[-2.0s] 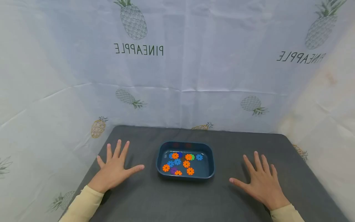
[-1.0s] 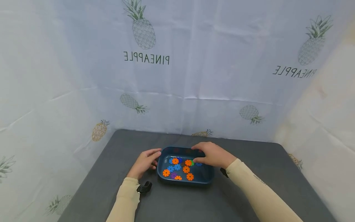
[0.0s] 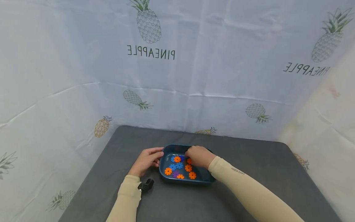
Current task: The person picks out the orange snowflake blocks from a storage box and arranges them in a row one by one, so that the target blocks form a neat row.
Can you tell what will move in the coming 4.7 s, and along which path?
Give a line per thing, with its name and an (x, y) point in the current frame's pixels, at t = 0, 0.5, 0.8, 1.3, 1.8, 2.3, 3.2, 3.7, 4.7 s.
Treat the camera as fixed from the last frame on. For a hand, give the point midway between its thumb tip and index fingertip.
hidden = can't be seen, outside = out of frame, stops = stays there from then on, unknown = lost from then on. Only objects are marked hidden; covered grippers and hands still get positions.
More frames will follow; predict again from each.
orange snowflake block: (190, 161) (189, 161) (190, 160) (200, 154) (218, 154) (224, 164) (222, 165) (222, 166) hidden
right hand: (187, 163) (187, 163) (189, 163) (199, 157) (218, 156) (223, 165) (222, 168) (224, 166) (190, 176)

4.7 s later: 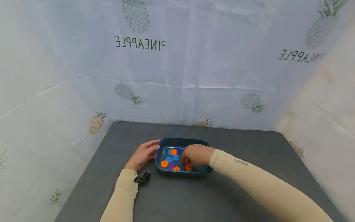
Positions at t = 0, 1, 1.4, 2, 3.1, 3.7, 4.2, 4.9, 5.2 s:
orange snowflake block: (189, 167) (189, 167) (187, 168) (188, 161) (200, 149) (226, 152) (227, 157) stops
right hand: (186, 168) (184, 171) (185, 171) (186, 164) (199, 151) (225, 152) (226, 157) stops

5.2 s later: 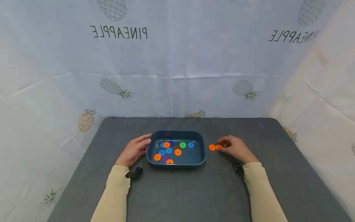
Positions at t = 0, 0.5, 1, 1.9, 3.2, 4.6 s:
orange snowflake block: (178, 152) (178, 152) (178, 152) (177, 152) (192, 136) (227, 146)
right hand: (219, 147) (199, 136) (177, 149) (174, 156) (192, 138) (226, 147)

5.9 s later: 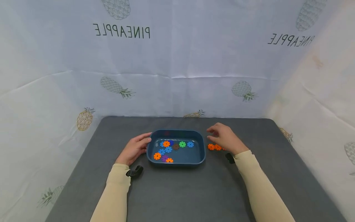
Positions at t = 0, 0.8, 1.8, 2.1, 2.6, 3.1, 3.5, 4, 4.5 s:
orange snowflake block: (169, 160) (169, 160) (168, 159) (169, 155) (173, 146) (189, 138) (214, 137) (229, 143) (232, 145)
right hand: (208, 137) (168, 161) (166, 161) (167, 159) (171, 149) (189, 139) (214, 138) (230, 144) (233, 146)

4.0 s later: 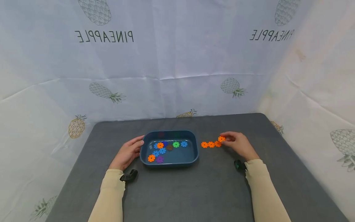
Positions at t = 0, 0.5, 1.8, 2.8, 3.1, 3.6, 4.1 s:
right hand: (222, 141) (225, 143) (223, 142) (159, 146) stops

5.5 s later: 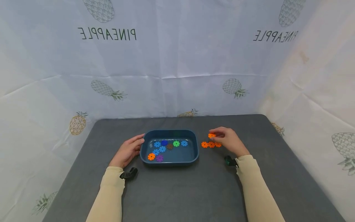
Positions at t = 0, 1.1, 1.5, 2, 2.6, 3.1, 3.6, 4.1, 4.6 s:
orange snowflake block: (212, 136) (231, 141) stops
right hand: (211, 136) (230, 142) (230, 143) (230, 143) (225, 139) (175, 134) (149, 153) (148, 159) (147, 158)

